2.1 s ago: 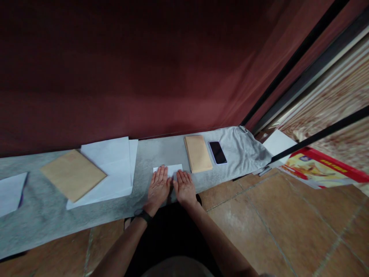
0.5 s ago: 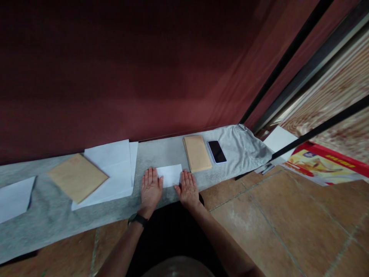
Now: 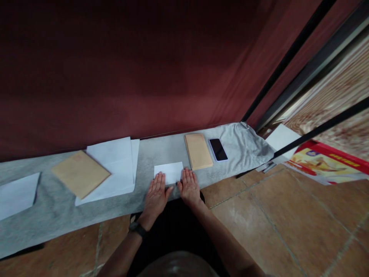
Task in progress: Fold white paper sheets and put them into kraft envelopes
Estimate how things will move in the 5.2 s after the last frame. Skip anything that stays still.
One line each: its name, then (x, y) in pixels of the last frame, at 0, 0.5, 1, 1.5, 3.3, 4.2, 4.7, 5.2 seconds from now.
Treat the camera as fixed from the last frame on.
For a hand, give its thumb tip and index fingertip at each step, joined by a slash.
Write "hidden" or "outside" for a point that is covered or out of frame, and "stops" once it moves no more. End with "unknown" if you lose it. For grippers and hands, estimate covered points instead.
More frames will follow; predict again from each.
left hand: (171, 188)/(164, 176) (164, 189)/(160, 177) (181, 184)/(180, 173) (168, 178)/(166, 167) (159, 178)/(151, 166) (170, 180)/(168, 170) (164, 181)/(158, 170) (182, 175)/(181, 166)
right hand: (179, 182)/(183, 171) (173, 190)/(176, 177) (181, 188)/(181, 176) (173, 181)/(175, 172) (182, 173)/(183, 168) (171, 184)/(170, 172) (175, 180)/(177, 169) (178, 181)/(178, 170)

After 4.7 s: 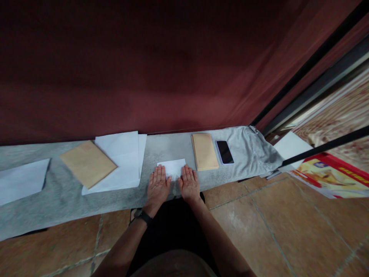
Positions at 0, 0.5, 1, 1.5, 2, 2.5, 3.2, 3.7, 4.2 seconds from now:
left hand: (169, 179)/(164, 167) (188, 174)/(187, 165) (174, 173)/(172, 162) (171, 173)/(170, 163) (167, 174)/(162, 164) (166, 174)/(160, 164) (186, 174)/(187, 165) (185, 175)/(188, 165) (184, 190)/(186, 178)
right hand: (180, 179)/(182, 168) (183, 181)/(183, 169) (182, 178)/(184, 168) (174, 171)/(178, 160) (177, 172)/(185, 161) (178, 183)/(185, 171) (183, 187)/(187, 175) stops

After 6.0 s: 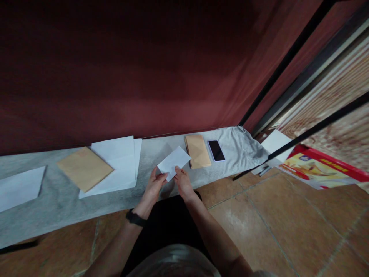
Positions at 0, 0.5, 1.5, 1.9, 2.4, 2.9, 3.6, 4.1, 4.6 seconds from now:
folded white paper: (174, 162) (169, 170) (170, 167) (170, 169) (170, 169) (170, 169) (167, 170) (170, 168) (170, 166)
right hand: (176, 166)/(171, 169) (180, 177)/(180, 167) (172, 176)/(173, 165) (174, 172)/(178, 162) (173, 181)/(174, 170) (176, 183)/(177, 172) (179, 182)/(182, 172) (180, 181)/(181, 171) (168, 171)/(173, 162)

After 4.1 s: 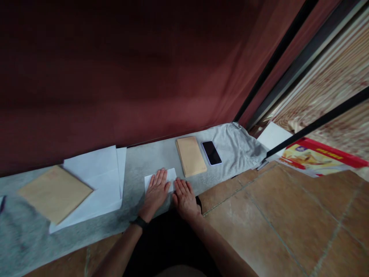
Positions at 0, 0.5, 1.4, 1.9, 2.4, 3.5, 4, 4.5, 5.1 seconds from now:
left hand: (168, 184)/(167, 172) (158, 188)/(157, 175) (156, 190)/(147, 179) (155, 190)/(146, 179) (169, 197)/(163, 184) (164, 185)/(161, 174) (153, 185)/(147, 176) unknown
right hand: (173, 195)/(174, 183) (159, 185)/(164, 172) (165, 185)/(172, 171) (167, 199)/(169, 184) (170, 199)/(173, 184) (169, 191)/(171, 180) (163, 184)/(169, 171) (164, 184)/(170, 171) (178, 187)/(180, 178)

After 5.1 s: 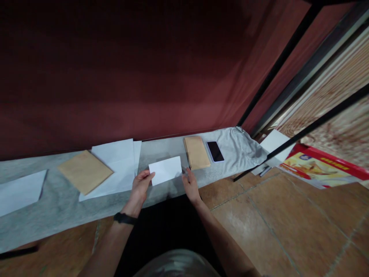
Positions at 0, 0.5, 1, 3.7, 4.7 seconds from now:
folded white paper: (165, 170) (172, 174) (168, 173) (164, 173) (164, 173)
kraft envelope: (85, 172) (85, 172) (85, 172) (112, 190) (155, 191)
left hand: (156, 173)/(153, 174) (160, 178)/(161, 181) (156, 178)/(162, 178) (129, 199)/(121, 205) (166, 213)/(163, 192)
right hand: (184, 176)/(186, 169) (183, 172)/(185, 172) (183, 178)/(180, 173) (164, 178)/(165, 170) (170, 194)/(168, 196)

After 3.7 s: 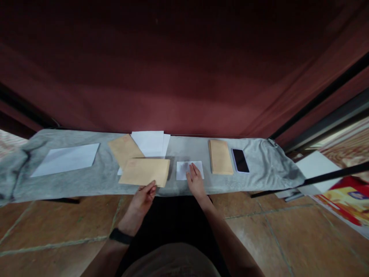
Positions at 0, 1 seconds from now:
kraft envelope: (145, 172) (182, 184)
left hand: (157, 184)/(150, 186) (186, 206)/(187, 186)
right hand: (187, 173)/(188, 166) (194, 190)/(190, 191)

